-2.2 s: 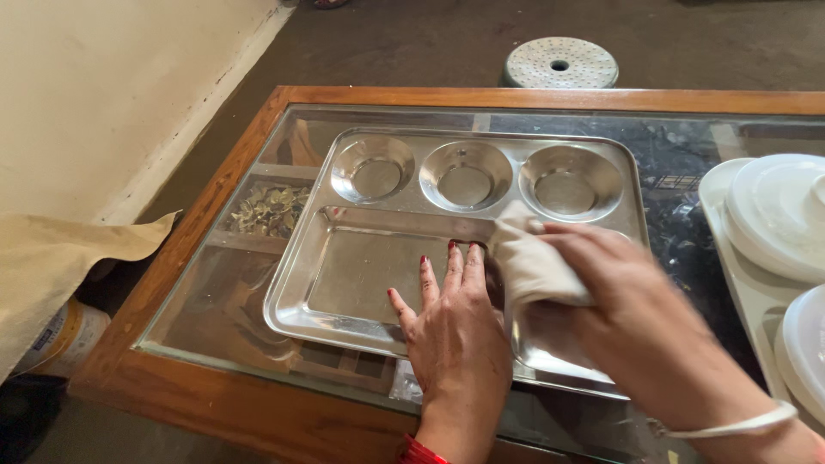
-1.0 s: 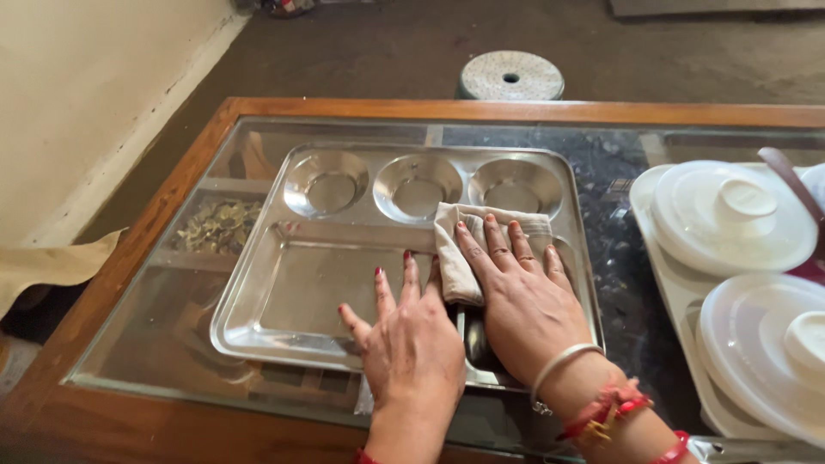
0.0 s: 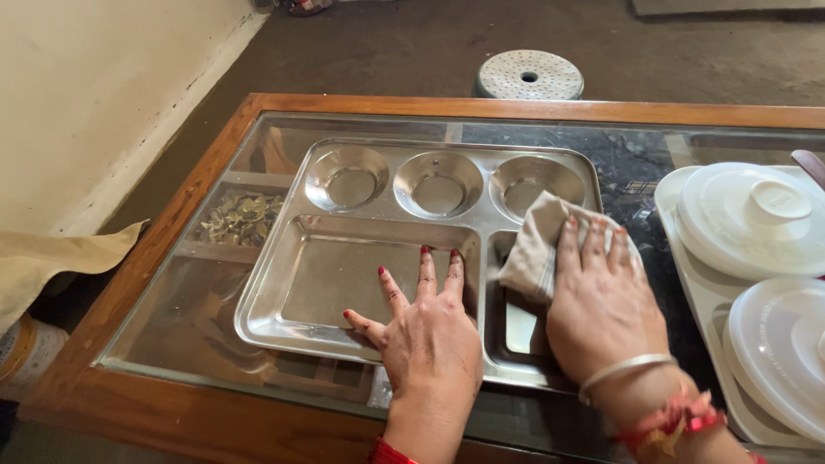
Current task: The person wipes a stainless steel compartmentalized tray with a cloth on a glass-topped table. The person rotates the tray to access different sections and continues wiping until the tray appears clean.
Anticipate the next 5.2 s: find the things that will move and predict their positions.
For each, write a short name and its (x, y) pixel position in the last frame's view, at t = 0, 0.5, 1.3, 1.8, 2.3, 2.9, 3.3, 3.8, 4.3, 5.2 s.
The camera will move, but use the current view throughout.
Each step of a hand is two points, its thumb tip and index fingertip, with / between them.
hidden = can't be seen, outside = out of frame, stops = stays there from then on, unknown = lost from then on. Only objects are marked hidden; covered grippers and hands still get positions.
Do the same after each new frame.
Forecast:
off-white cloth: (557, 245) (516, 238) (517, 290) (511, 256) (519, 253) (523, 267) (558, 331) (623, 307) (562, 334) (584, 304)
left hand: (455, 321)/(452, 252) (454, 312)/(452, 260) (452, 308)/(453, 244) (457, 308)/(450, 250) (474, 308)/(463, 261) (468, 290)/(464, 275) (467, 289)/(460, 258) (469, 292)/(464, 258) (466, 298)/(467, 254) (475, 288)/(471, 250)
right hand: (575, 278)/(574, 215) (517, 274)/(496, 211) (518, 348)/(501, 278) (496, 306)/(492, 228) (535, 301)/(497, 226) (505, 331)/(491, 250) (613, 376)/(542, 331) (615, 344)/(605, 306) (596, 333)/(568, 266) (564, 343)/(569, 290)

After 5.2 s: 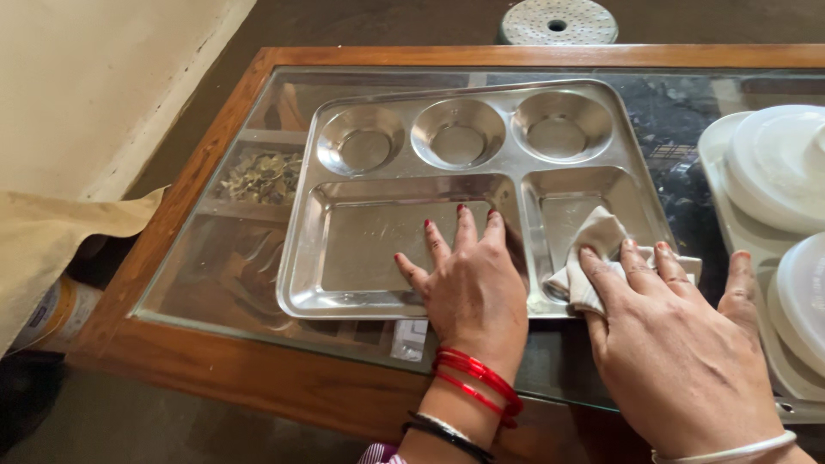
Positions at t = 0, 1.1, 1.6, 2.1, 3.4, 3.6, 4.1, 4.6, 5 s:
off-white cloth: (612, 264) (551, 279) (517, 190) (515, 184) (554, 217) (550, 235) (559, 217) (556, 264) (534, 197)
left hand: (496, 249)/(491, 210) (497, 259)/(487, 217) (490, 265)/(485, 257) (492, 259)/(487, 254) (493, 259)/(488, 205) (491, 262)/(485, 206) (494, 255)/(490, 204) (494, 259)/(489, 205) (487, 262)/(486, 213)
right hand: (591, 304)/(596, 249) (557, 329)/(531, 250) (509, 220)/(504, 160) (510, 209)/(503, 154) (537, 249)/(558, 188) (564, 284)/(546, 202) (575, 241)/(548, 188) (587, 306)/(546, 235) (517, 234)/(522, 165)

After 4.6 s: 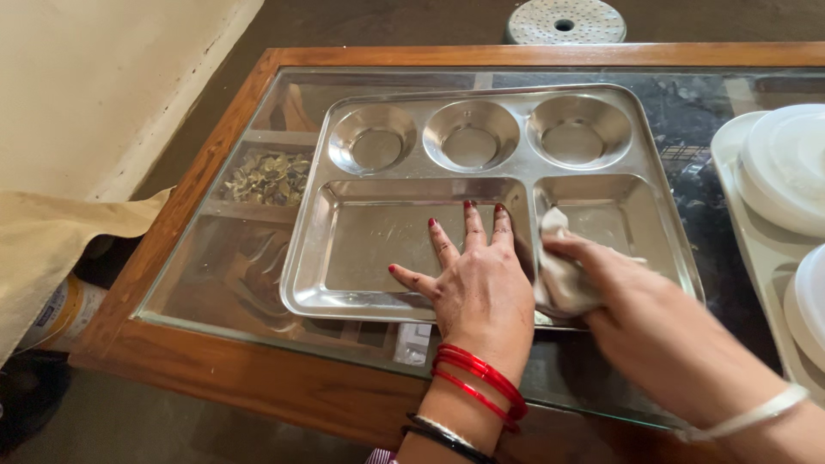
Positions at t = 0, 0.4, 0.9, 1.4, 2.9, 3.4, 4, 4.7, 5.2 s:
stainless steel compartment tray: (476, 197) (473, 205) (472, 206) (476, 201) (459, 203) (479, 197) (500, 204) (520, 198) (523, 198)
off-white cloth: (567, 268) (544, 199) (574, 237) (584, 279) (564, 196) (581, 164) (596, 168) (550, 259) (555, 296)
left hand: (504, 262)/(498, 207) (496, 265)/(495, 215) (497, 266)/(496, 211) (508, 282)/(492, 213) (468, 252)/(440, 203) (470, 266)/(435, 223) (480, 284)/(468, 237) (476, 280)/(458, 226) (487, 272)/(460, 220)
right hand: (599, 311)/(557, 238) (526, 237)/(532, 167) (543, 279)/(556, 205) (554, 333)/(559, 245) (586, 240)/(538, 217) (603, 199)/(561, 185) (605, 215)/(564, 152) (572, 304)/(520, 246) (579, 339)/(523, 283)

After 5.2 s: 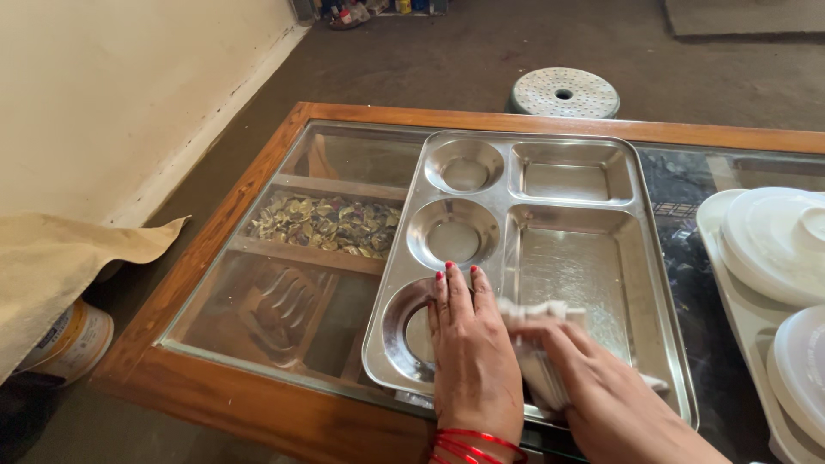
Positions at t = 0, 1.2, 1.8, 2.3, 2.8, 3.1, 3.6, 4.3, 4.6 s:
off-white cloth: (552, 342) (596, 388) (635, 318) (627, 394) (635, 389) (573, 390) (599, 395) (559, 350) (547, 283)
left hand: (489, 314)/(466, 264) (502, 322)/(475, 253) (500, 315)/(474, 255) (504, 316)/(477, 251) (510, 304)/(486, 248) (502, 302)/(482, 250) (486, 310)/(478, 254) (507, 315)/(481, 257) (496, 307)/(489, 257)
right hand: (573, 384)/(522, 327) (609, 436)/(611, 368) (677, 364)/(638, 297) (634, 433)/(615, 361) (666, 422)/(622, 354) (589, 418)/(560, 349) (622, 380)/(592, 346) (562, 387)/(532, 318) (539, 312)/(525, 246)

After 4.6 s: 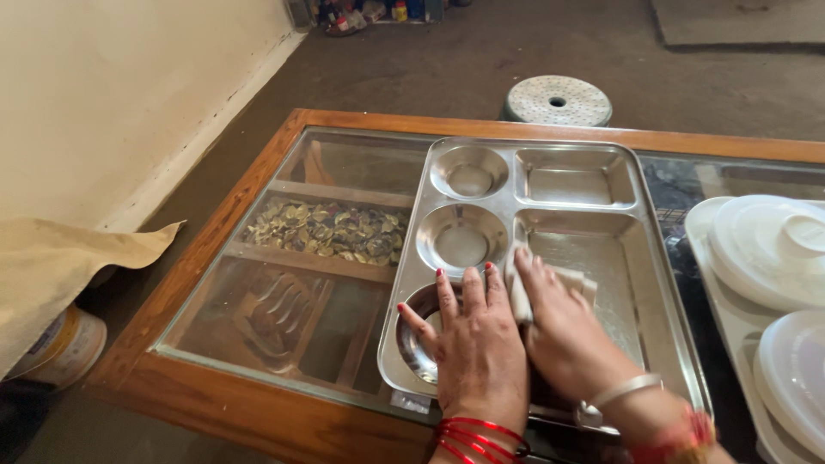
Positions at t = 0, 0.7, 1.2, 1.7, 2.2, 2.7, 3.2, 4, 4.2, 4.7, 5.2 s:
off-white cloth: (544, 286) (549, 333) (545, 235) (611, 229) (569, 231) (635, 284) (649, 391) (560, 398) (603, 403) (613, 328) (610, 244)
left hand: (494, 310)/(487, 261) (502, 309)/(486, 259) (496, 321)/(487, 255) (494, 303)/(484, 247) (498, 316)/(485, 259) stops
right hand: (537, 315)/(523, 249) (550, 385)/(518, 295) (525, 267)/(520, 201) (597, 242)/(605, 193) (567, 248)/(542, 185) (627, 302)/(636, 245) (647, 406)/(665, 358) (572, 430)/(558, 369) (623, 397)/(576, 333) (553, 366)/(573, 303) (554, 268)/(579, 222)

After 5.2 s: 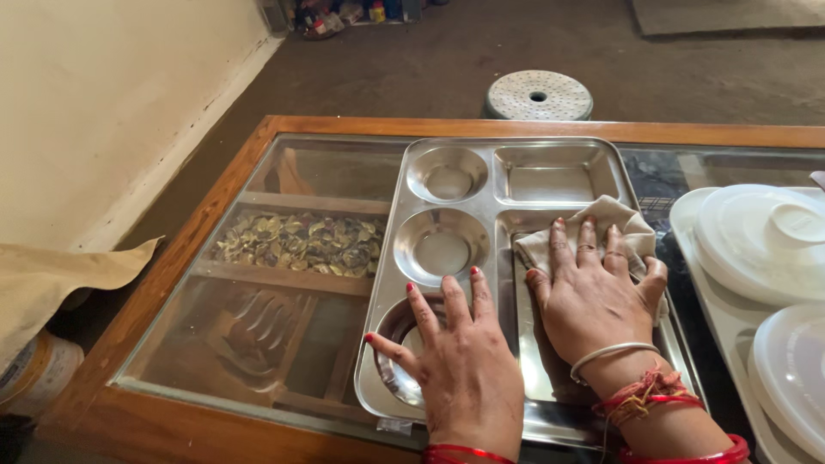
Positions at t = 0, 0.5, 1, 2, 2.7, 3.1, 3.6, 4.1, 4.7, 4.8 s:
stainless steel compartment tray: (517, 255) (514, 255) (506, 254) (513, 254) (514, 256) (514, 260) (520, 260) (503, 242) (467, 230) (468, 231)
off-white cloth: (593, 242) (531, 265) (523, 217) (607, 222) (601, 243) (532, 251) (553, 363) (599, 336) (579, 288) (570, 286)
left hand: (484, 329)/(467, 258) (482, 324)/(471, 271) (479, 307)/(461, 245) (479, 320)/(460, 264) (479, 309)/(464, 247) (482, 326)/(470, 266) (501, 351)/(469, 263) (475, 325)/(462, 271) (503, 318)/(473, 274) (505, 315)/(475, 277)
right hand: (537, 270)/(561, 220) (504, 308)/(505, 251) (489, 248)/(490, 204) (564, 252)/(583, 194) (559, 268)/(589, 224) (514, 296)/(506, 240) (532, 431)/(522, 360) (624, 385)/(572, 338) (558, 332)/(548, 275) (552, 337)/(536, 273)

